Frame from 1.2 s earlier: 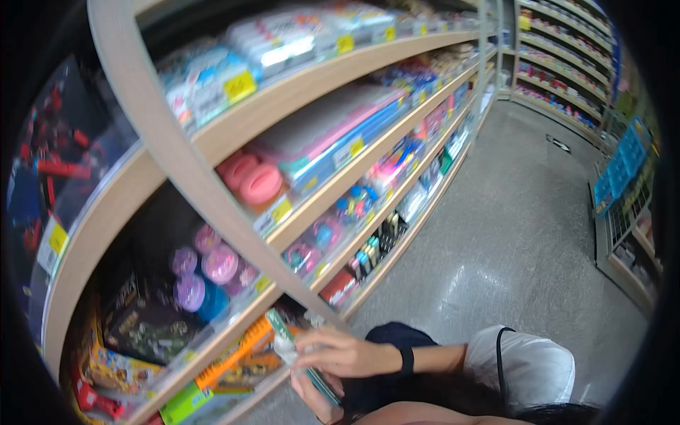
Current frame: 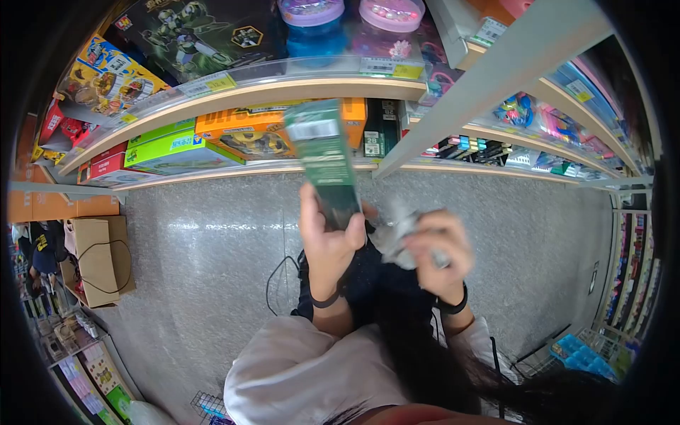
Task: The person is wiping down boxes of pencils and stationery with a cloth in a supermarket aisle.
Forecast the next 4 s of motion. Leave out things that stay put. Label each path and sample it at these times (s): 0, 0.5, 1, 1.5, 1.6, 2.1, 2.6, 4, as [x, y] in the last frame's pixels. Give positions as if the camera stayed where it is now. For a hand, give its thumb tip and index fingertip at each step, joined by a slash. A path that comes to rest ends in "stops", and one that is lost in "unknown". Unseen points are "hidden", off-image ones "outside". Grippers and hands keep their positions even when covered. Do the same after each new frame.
green pencil box: [325, 161] [391, 189] [338, 161] [403, 200] [405, 211] [404, 240] [378, 198] [399, 131]
white wiping cloth: [402, 236] [428, 143] [363, 230] [485, 166] [466, 175] [473, 240] [415, 229] [424, 179]
left hand: [356, 206]/[320, 163] [399, 216]/[371, 170] [408, 272]/[305, 196] [389, 228]/[372, 182] [391, 235]/[386, 186] [374, 256]/[386, 218] [365, 201]/[387, 191] [377, 142]/[393, 135]
right hand: [407, 243]/[406, 233] [422, 164]/[434, 141] [387, 251]/[375, 237] [507, 181]/[502, 168] [479, 186]/[474, 172] [483, 253]/[477, 244] [408, 198]/[402, 208] [419, 148]/[411, 156]

